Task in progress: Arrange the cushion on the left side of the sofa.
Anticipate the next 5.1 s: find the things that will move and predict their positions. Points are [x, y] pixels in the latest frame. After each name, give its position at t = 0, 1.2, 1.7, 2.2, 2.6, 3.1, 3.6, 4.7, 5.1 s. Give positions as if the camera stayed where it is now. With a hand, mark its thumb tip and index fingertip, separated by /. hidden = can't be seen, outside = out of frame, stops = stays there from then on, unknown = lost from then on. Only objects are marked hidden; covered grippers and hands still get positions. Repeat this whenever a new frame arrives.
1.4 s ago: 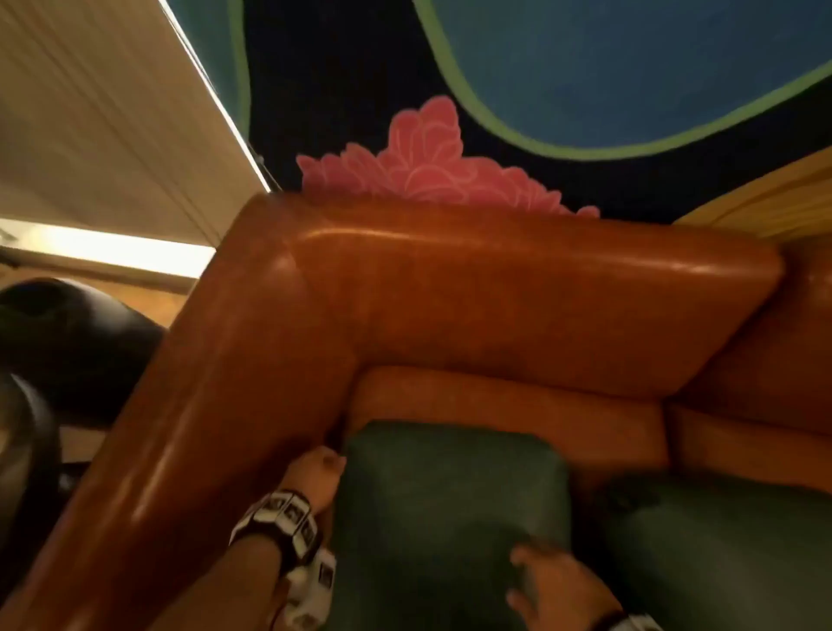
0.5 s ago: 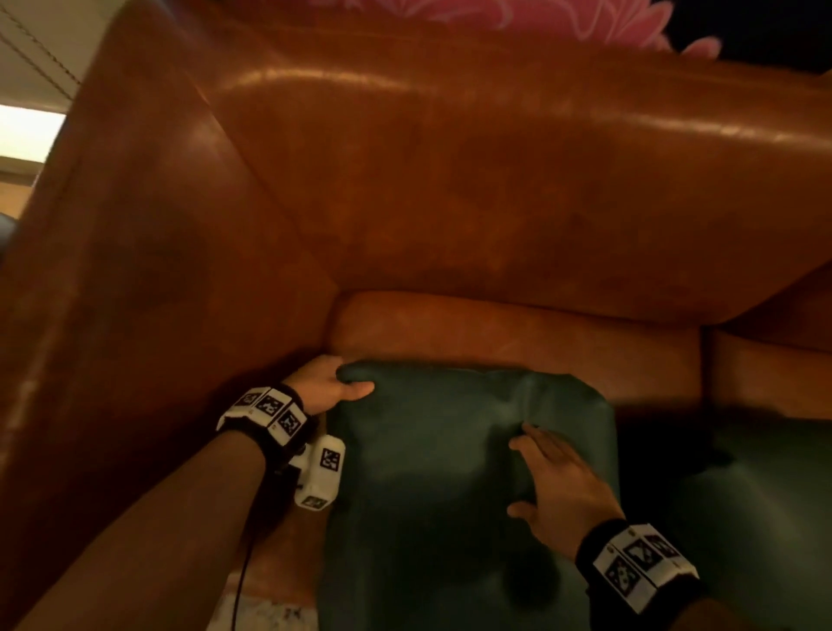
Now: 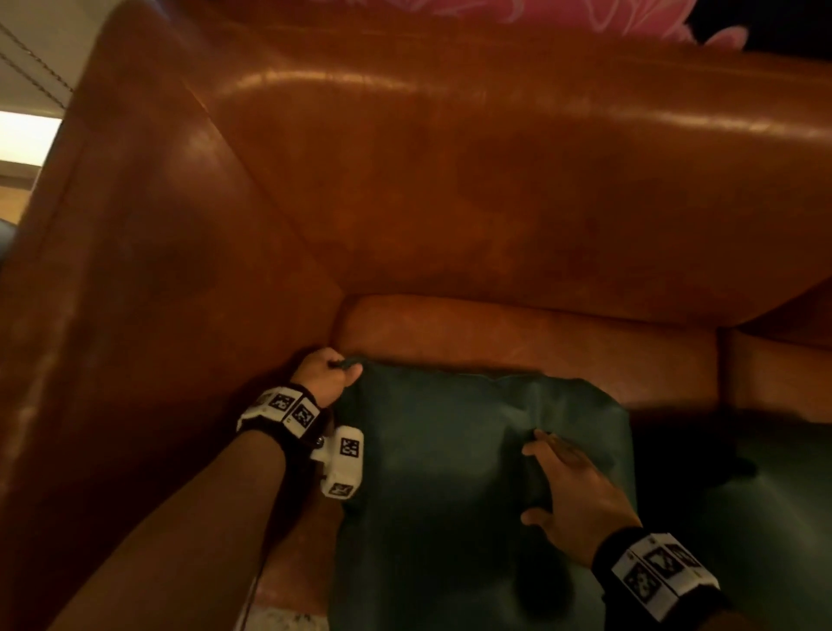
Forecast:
dark green square cushion: [481, 494] [486, 508] [487, 516] [492, 513] [494, 515] [505, 531] [482, 523] [453, 524] [468, 547]
left hand: [358, 368]/[350, 373] [512, 560]/[503, 449] [510, 578]/[501, 460] [509, 597]/[496, 471] [510, 575]/[499, 470] [275, 619]/[260, 605] [346, 613]/[345, 596] outside outside/[293, 599]
right hand: [515, 506]/[514, 436] [635, 380]/[627, 377] [606, 431]/[582, 425] [659, 360]/[644, 351] [608, 383]/[613, 382] [590, 455]/[582, 413] [490, 610]/[464, 526] [453, 595]/[441, 518] [502, 602]/[503, 556]

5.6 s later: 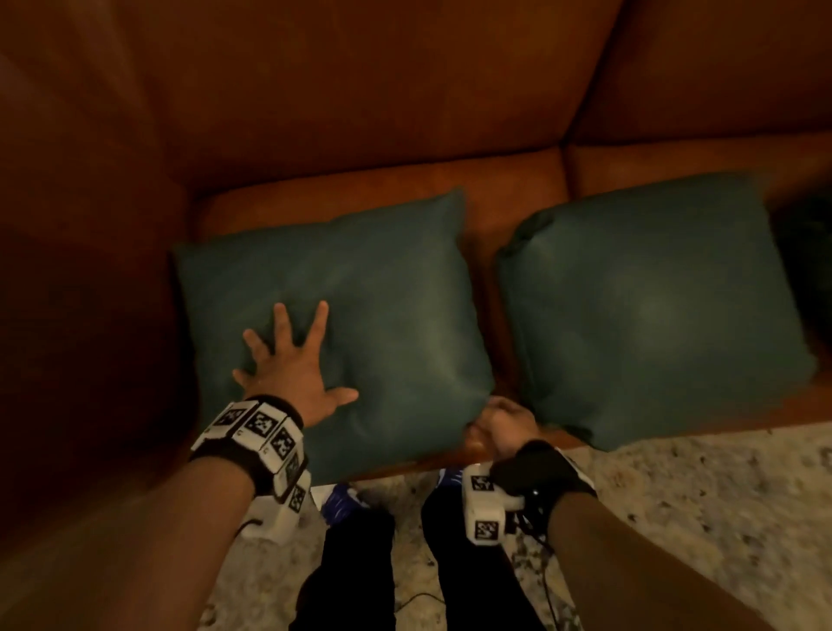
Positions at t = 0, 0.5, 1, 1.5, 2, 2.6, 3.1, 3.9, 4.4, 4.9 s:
dark green square cushion: [338, 338] [340, 335] [343, 337] [347, 338] [343, 342] [321, 325] [305, 316] [329, 324] [327, 341] [327, 350]
left hand: [356, 393]/[323, 305] [353, 397]/[322, 309] [347, 395]/[320, 310] [356, 402]/[326, 315] [348, 340]/[343, 286] [319, 280]/[327, 241] [286, 254]/[289, 227] [255, 314]/[226, 288] [289, 368]/[258, 337] [321, 370]/[293, 336]
right hand: [473, 417]/[473, 405] [481, 417]/[480, 419] [491, 413]/[490, 410] [507, 420]/[497, 428] [373, 331]/[385, 260] [367, 316]/[378, 255] [319, 297]/[346, 235] [311, 312]/[327, 244] [320, 309]/[333, 243] [322, 313]/[332, 247]

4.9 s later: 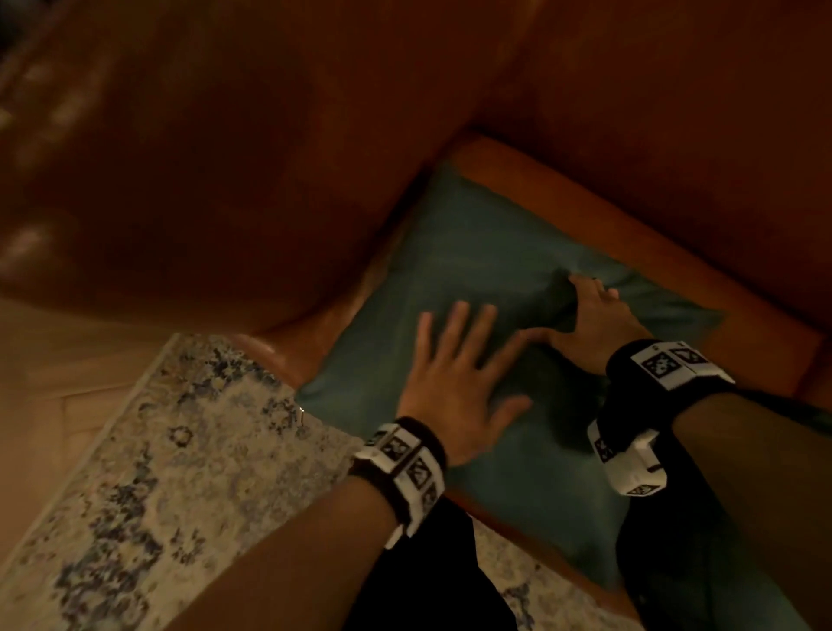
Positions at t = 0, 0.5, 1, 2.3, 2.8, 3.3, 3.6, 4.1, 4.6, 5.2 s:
dark green square cushion: [510, 367] [529, 364] [527, 357] [538, 348] [531, 350] [543, 343] [528, 347] [506, 354] [554, 364] [555, 331]
left hand: [506, 390]/[496, 333] [447, 287]/[433, 241] [528, 319]/[532, 275] [513, 317]/[532, 273] [510, 321]/[529, 279] [490, 475]/[483, 484] unknown
right hand: [529, 330]/[575, 275] [530, 326]/[576, 276] [657, 289]/[686, 280] [583, 412]/[625, 410] [609, 496]/[627, 504] [487, 486]/[478, 486] unknown

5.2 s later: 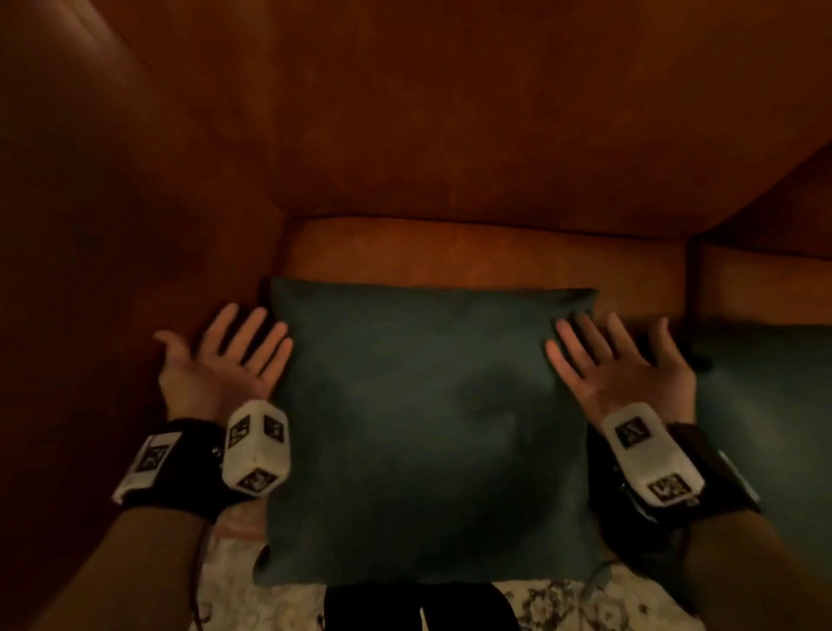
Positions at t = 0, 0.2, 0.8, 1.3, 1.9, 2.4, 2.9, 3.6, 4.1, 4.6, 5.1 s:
dark green square cushion: [432, 423] [429, 424] [432, 429] [448, 312] [438, 440] [441, 452] [443, 435] [432, 428] [439, 435] [443, 449] [442, 446]
left hand: [186, 314]/[262, 301] [309, 266]/[369, 271] [288, 262]/[260, 291] [206, 150]/[209, 176] [269, 607]/[276, 602] [391, 420]/[388, 365] [301, 281]/[298, 303] [417, 359]/[426, 315] [431, 426]/[430, 366] [427, 482]/[406, 425] [301, 500]/[271, 469]
right hand: [639, 305]/[578, 302] [500, 271]/[457, 284] [584, 279]/[591, 286] [736, 180]/[726, 181] [608, 616]/[594, 584] [473, 462]/[494, 379] [470, 430]/[493, 350] [459, 432]/[480, 350] [455, 432]/[477, 348] [458, 434]/[481, 354] [453, 422]/[476, 358]

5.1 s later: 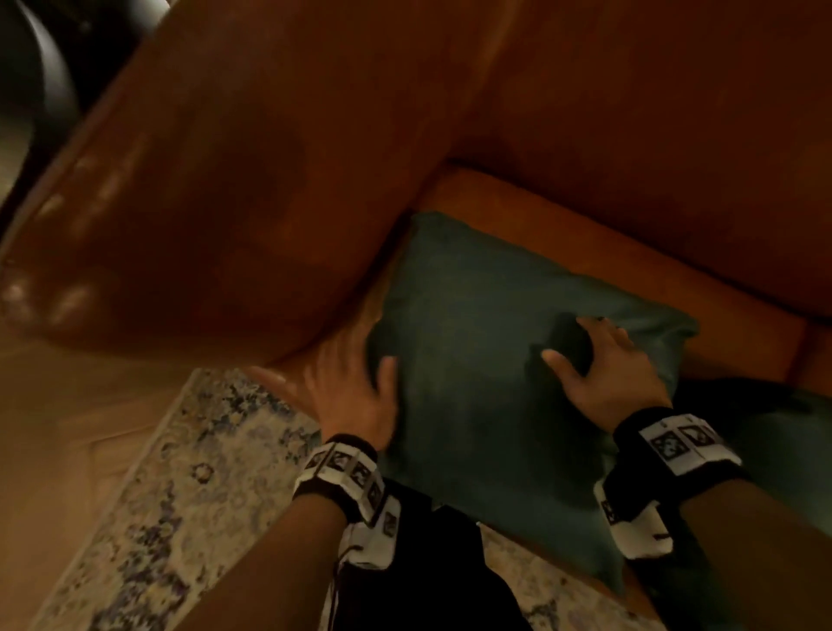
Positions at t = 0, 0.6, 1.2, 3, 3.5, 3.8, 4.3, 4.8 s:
dark green square cushion: [510, 384] [494, 390] [500, 377] [496, 376] [510, 378] [510, 378] [510, 378] [501, 379]
left hand: [389, 359]/[366, 332] [496, 384]/[492, 331] [491, 382]/[482, 331] [435, 511]/[425, 514] [486, 417]/[486, 496] [335, 318]/[414, 334] [355, 253]/[419, 260] [439, 172]/[456, 196]
right hand: [544, 351]/[579, 316] [663, 308]/[695, 309] [602, 371]/[634, 348] [470, 539]/[464, 529] [556, 492]/[520, 489] [800, 505]/[712, 454] [778, 359]/[693, 340] [709, 276]/[654, 284]

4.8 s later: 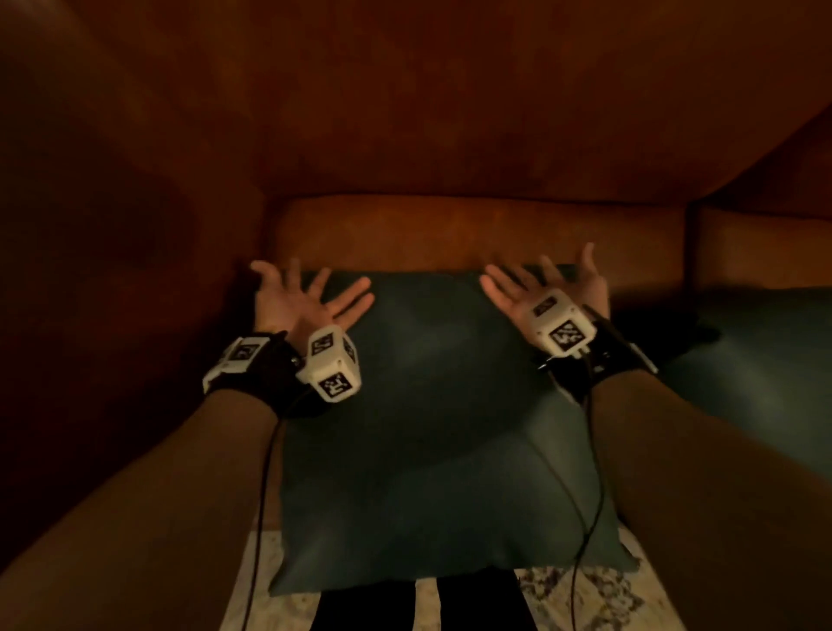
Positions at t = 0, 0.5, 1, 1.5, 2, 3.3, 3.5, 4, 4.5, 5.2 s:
dark green square cushion: [439, 416] [436, 416] [439, 417] [448, 260] [437, 162] [437, 168] [440, 122] [432, 147] stops
left hand: [257, 254]/[298, 256] [293, 492]/[291, 430] [306, 594]/[287, 565] [77, 153]/[47, 158] outside outside outside [31, 52]/[170, 43] [197, 193]/[227, 202] [399, 345]/[419, 340]
right hand: [583, 242]/[539, 255] [615, 429]/[609, 395] [610, 565]/[610, 533] [803, 160]/[821, 144] outside outside/[668, 27] outside outside/[783, 4] [750, 164]/[618, 187] [438, 332]/[425, 322]

